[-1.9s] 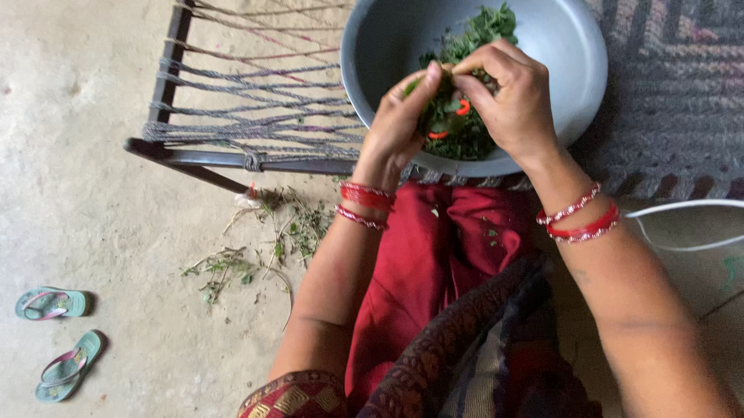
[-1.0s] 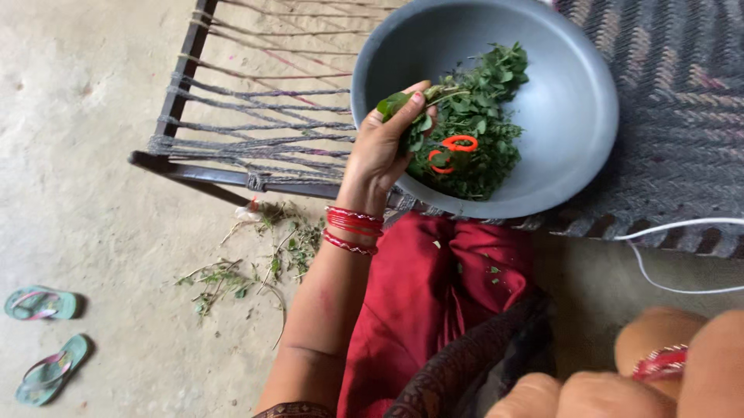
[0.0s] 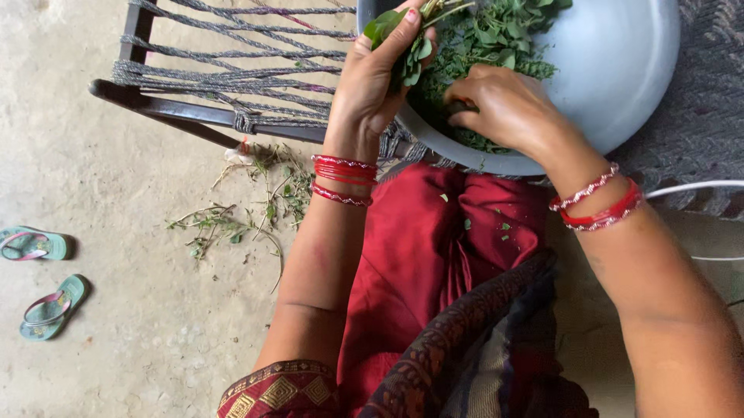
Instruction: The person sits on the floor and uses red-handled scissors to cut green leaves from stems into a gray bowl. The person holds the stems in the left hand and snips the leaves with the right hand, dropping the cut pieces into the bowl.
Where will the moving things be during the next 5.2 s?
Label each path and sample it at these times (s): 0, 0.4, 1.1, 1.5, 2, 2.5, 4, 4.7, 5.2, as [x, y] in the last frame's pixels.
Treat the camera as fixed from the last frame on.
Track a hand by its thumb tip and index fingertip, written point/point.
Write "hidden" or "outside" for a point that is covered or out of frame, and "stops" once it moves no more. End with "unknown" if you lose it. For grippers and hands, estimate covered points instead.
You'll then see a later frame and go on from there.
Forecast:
red-handled scissors: [465, 104] [465, 104] [465, 104] [465, 104] [465, 104] [465, 104] [512, 87] [501, 101] [491, 109]
bunch of leafy green stems: [407, 35] [419, 48] [449, 54] [450, 43] [445, 53] [451, 63] [434, 77] [438, 84] [443, 89]
left hand: [410, 17]/outside [417, 31]/[433, 11] [437, 25]/[456, 8] [430, 13]/[461, 16] [449, 34]/[467, 19] [456, 36]/[475, 26] [433, 51]/[441, 39] [443, 57]/[451, 48] [446, 58]/[456, 48]
right hand: [455, 121]/[453, 97] outside [476, 88]/[472, 73] [470, 83]/[467, 66] [508, 26]/outside [478, 41]/[483, 27] [503, 102]/[500, 82] [494, 108]/[488, 112] [466, 131]/[486, 105]

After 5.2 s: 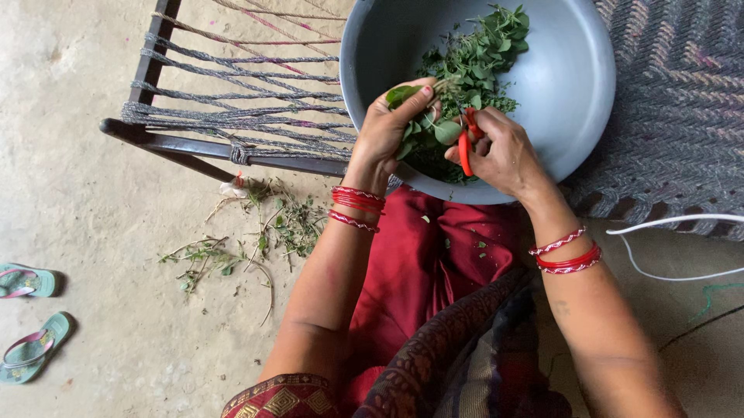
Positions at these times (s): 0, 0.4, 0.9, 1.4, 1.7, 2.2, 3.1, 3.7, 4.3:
red-handled scissors: [466, 132] [469, 132] [467, 131] [470, 134] [462, 136] [464, 136] [503, 103] [482, 104] [487, 107]
bunch of leafy green stems: [424, 116] [424, 114] [431, 110] [422, 109] [425, 111] [426, 113] [434, 110] [446, 108] [452, 120]
left hand: [426, 90]/[434, 82] [426, 90]/[435, 81] [438, 93]/[443, 84] [424, 83]/[435, 75] [429, 88]/[439, 81] [427, 88]/[434, 85] [436, 86]/[445, 82] [437, 73]/[465, 91] [453, 102]/[465, 91]
right hand: [447, 152]/[463, 129] [452, 143]/[466, 135] [450, 144]/[470, 130] [451, 145]/[467, 139] [443, 152]/[468, 137] [447, 145]/[462, 136] [494, 113]/[472, 108] [461, 104]/[481, 94] [468, 108]/[483, 95]

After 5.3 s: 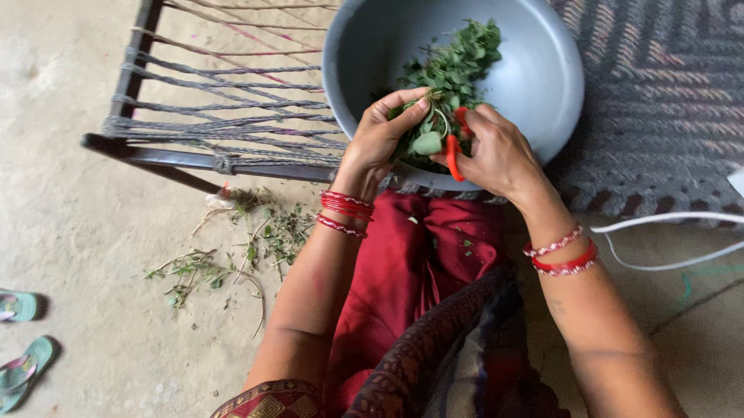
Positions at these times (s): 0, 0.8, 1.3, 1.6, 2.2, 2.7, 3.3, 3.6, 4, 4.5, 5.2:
red-handled scissors: [455, 134] [462, 137] [457, 139] [458, 141] [459, 139] [461, 140] [522, 100] [559, 116] [457, 127] [453, 116] [453, 116]
bunch of leafy green stems: [425, 122] [419, 120] [424, 126] [420, 124] [420, 123] [418, 120] [427, 111] [428, 110] [429, 116] [416, 105] [426, 114]
left hand: [423, 101]/[433, 92] [411, 96]/[425, 88] [420, 103]/[432, 97] [418, 102]/[427, 98] [419, 102]/[425, 98] [406, 97]/[418, 89] [414, 93]/[421, 83] [416, 95]/[423, 84] [432, 99]/[435, 92] [411, 91]/[417, 94] [422, 93]/[428, 98]
right hand: [439, 150]/[462, 123] [441, 155]/[468, 133] [440, 154]/[467, 136] [449, 146]/[470, 138] [447, 147]/[472, 143] [441, 155]/[464, 137] [464, 102]/[465, 114] [500, 150]/[472, 141] [458, 133]/[467, 130] [490, 148]/[501, 133] [551, 352]/[561, 338]

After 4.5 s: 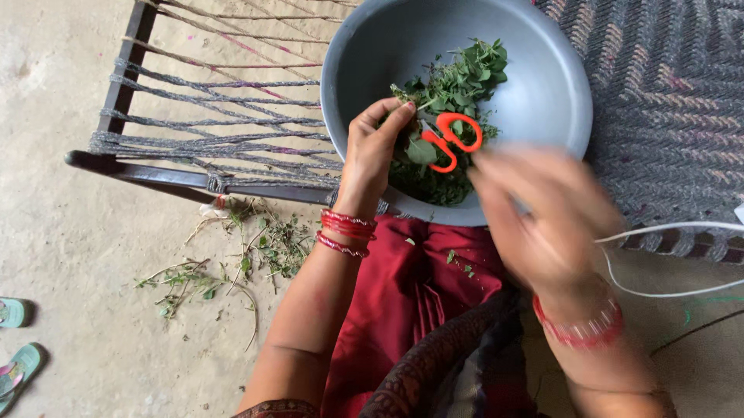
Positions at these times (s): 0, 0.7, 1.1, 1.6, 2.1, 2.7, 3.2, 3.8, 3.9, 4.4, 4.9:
red-handled scissors: [444, 137] [444, 137] [444, 137] [443, 126] [468, 140] [458, 157] [456, 154] [455, 163] [456, 163] [455, 162] [480, 125]
left hand: [409, 106]/[415, 109] [420, 110]/[425, 114] [413, 103]/[420, 104] [415, 99]/[418, 91] [401, 92]/[412, 81] [410, 100]/[421, 89] [412, 102]/[423, 90] [415, 109]/[430, 99] [413, 110]/[425, 101] [414, 110]/[427, 105] [407, 103]/[422, 97]
right hand: [491, 180]/[502, 166] [552, 405]/[564, 392] [497, 249]/[509, 246] [448, 139]/[461, 115] [457, 150]/[465, 134] [447, 167]/[453, 162] [439, 162]/[465, 156] [435, 180]/[462, 168] [435, 179]/[463, 168] [442, 173]/[456, 173] [460, 147]/[461, 139]

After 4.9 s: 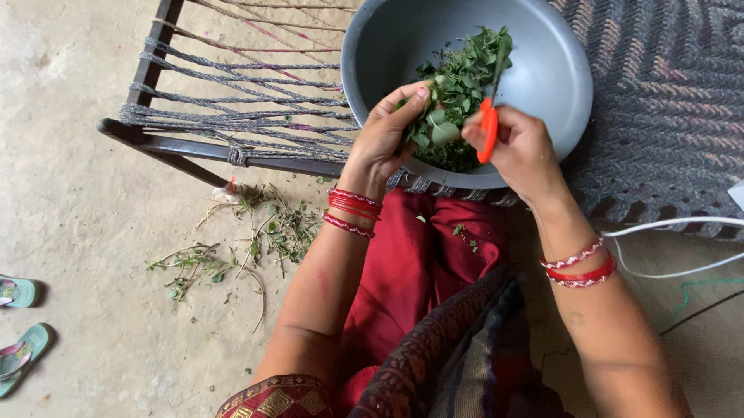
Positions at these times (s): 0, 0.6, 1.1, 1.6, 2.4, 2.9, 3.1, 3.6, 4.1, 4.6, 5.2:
red-handled scissors: [489, 114] [471, 106] [483, 110] [467, 145] [473, 145] [476, 141] [470, 142] [471, 141] [470, 142] [472, 138] [466, 143]
left hand: [420, 91]/[434, 86] [448, 101]/[460, 93] [423, 93]/[434, 85] [425, 101]/[438, 95] [431, 106]/[444, 102] [423, 95]/[437, 90] [423, 92]/[436, 87] [432, 96]/[440, 88] [431, 93]/[439, 88] [424, 93]/[435, 86] [432, 98]/[444, 86]
right hand: [469, 135]/[470, 127] [465, 114]/[470, 93] [468, 119]/[475, 99] [449, 169]/[470, 132] [458, 163]/[481, 141] [456, 161]/[474, 133] [450, 165]/[479, 125] [452, 152]/[484, 139] [453, 151]/[478, 143] [454, 151]/[477, 141] [443, 158]/[476, 135]

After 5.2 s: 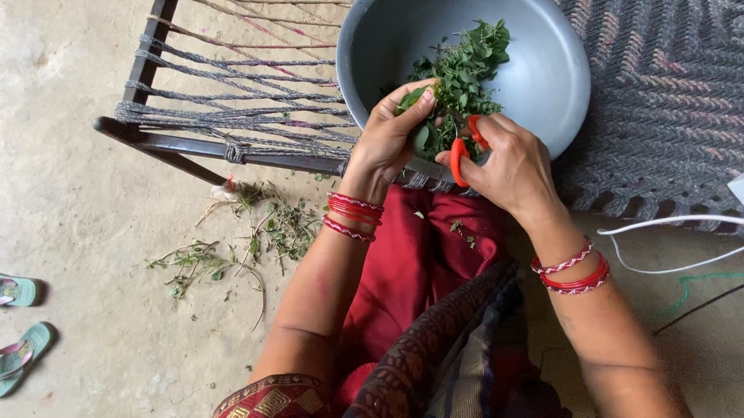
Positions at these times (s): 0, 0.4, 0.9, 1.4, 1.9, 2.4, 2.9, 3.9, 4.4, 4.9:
bunch of leafy green stems: [422, 111] [419, 107] [413, 99] [422, 99] [418, 96] [424, 101] [414, 98] [422, 101] [427, 98] [428, 96]
left hand: [427, 94]/[440, 83] [422, 90]/[432, 81] [413, 82]/[423, 74] [430, 83]/[439, 73] [423, 80]/[433, 69] [433, 93]/[440, 86] [409, 82]/[424, 67] [425, 85]/[441, 76] [435, 94]/[445, 84] [430, 93]/[442, 84]
right hand: [440, 156]/[473, 132] [448, 148]/[475, 137] [441, 153]/[476, 130] [438, 148]/[477, 123] [439, 141]/[477, 140] [447, 137]/[476, 131] [446, 153]/[469, 147] [447, 149]/[472, 152] [442, 157]/[474, 137] [450, 144]/[461, 145]

